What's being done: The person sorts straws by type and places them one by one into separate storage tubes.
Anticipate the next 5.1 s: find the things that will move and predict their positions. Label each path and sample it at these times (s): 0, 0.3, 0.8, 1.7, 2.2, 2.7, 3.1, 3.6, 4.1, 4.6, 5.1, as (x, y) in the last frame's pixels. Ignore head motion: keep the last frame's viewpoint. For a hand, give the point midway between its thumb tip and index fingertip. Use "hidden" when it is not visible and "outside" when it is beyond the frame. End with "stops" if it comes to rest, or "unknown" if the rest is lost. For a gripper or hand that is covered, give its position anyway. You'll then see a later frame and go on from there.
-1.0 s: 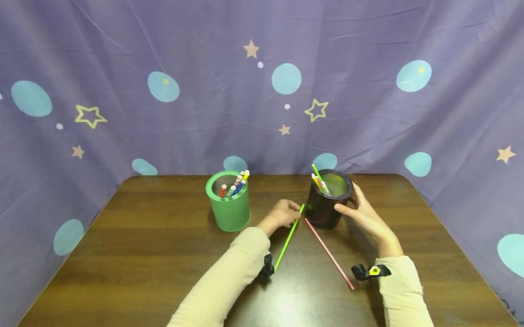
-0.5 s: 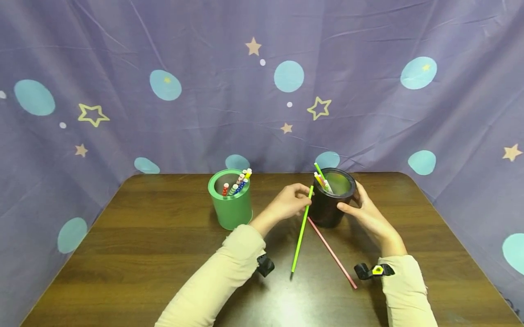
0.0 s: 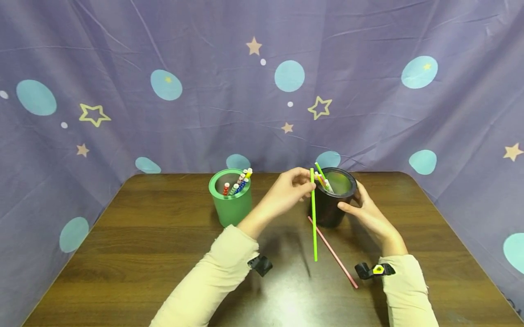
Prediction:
green straw: (314, 214) (318, 190) (317, 168) hidden hidden hidden hidden hidden hidden hidden hidden
pink straw: (332, 252) (332, 252) (332, 252) (332, 252) (332, 252) (332, 252) (333, 253) (314, 258) (295, 252) stops
left hand: (309, 182) (305, 164) (300, 155) (318, 174) (311, 186) (309, 205) (309, 220) (303, 224) (302, 221) stops

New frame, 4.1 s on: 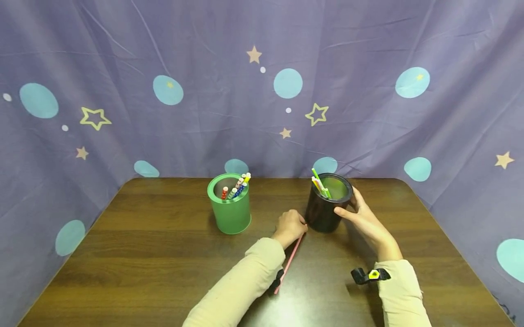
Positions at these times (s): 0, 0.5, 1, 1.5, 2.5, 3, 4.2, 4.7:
pink straw: (292, 256) (292, 257) (290, 254) (288, 247) (293, 242) (303, 223) (317, 167) (323, 181)
left hand: (300, 226) (300, 226) (299, 224) (297, 226) (298, 204) (299, 186) (297, 154) (310, 167)

